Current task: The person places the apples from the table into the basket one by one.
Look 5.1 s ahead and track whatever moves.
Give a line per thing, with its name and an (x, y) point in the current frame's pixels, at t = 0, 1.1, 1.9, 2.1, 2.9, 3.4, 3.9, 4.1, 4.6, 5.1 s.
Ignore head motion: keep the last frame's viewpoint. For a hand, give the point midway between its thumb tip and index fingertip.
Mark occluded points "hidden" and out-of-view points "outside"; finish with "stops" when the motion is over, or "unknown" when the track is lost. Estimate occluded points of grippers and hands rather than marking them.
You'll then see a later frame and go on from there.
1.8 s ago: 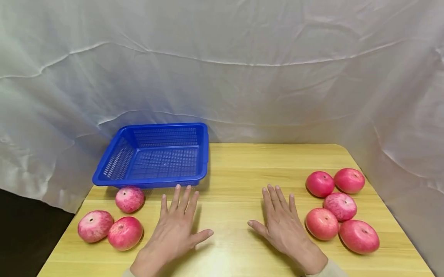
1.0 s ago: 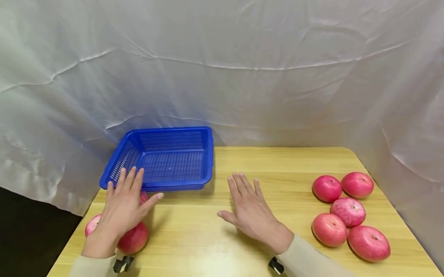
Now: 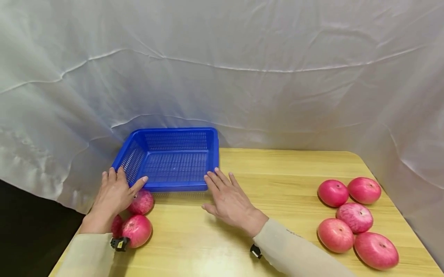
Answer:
blue plastic basket: (170, 160) (195, 161) (222, 164) (227, 165) (246, 176) (250, 179) stops
left hand: (133, 172) (158, 176) (187, 178) (191, 179) (207, 191) (208, 195) (207, 190) unknown
right hand: (206, 190) (233, 192) (264, 195) (271, 196) (298, 206) (303, 208) stops

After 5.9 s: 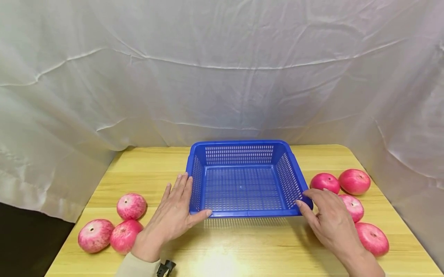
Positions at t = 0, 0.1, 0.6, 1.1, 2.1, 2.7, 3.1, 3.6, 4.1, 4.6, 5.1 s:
deep pink-red apple: (325, 185) (325, 185) (325, 185) (325, 185) (323, 186) (323, 185) (323, 182) (325, 175) (317, 159) (286, 150) (259, 151)
right hand: (302, 199) (305, 197) (329, 178) (332, 170) (329, 187) (326, 186) (325, 183) (327, 175) (318, 160) (288, 151) (261, 152)

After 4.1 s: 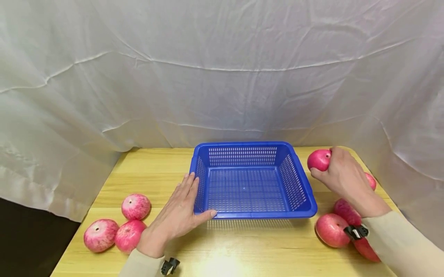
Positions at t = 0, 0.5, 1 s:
deep pink-red apple: (321, 161) (290, 152) (263, 153)
right hand: (322, 162) (292, 152) (264, 153)

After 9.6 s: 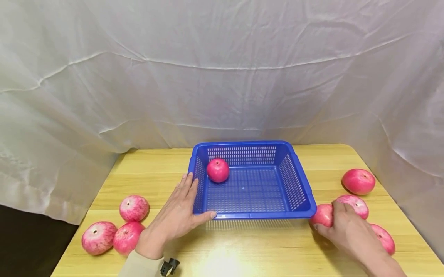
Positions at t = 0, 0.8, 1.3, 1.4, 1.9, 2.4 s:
light coral-pink apple: (325, 218) (335, 195) (307, 169) (296, 167) (258, 159) (247, 162)
right hand: (326, 216) (337, 193) (306, 168) (296, 166) (260, 160) (248, 162)

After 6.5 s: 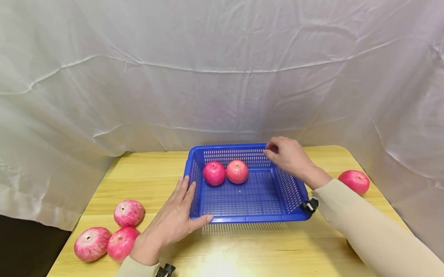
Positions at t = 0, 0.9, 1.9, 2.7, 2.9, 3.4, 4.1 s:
large pink-red apple: hidden (367, 241) (367, 241) hidden hidden hidden (354, 194)
right hand: (269, 151) (325, 170) (359, 215) unknown

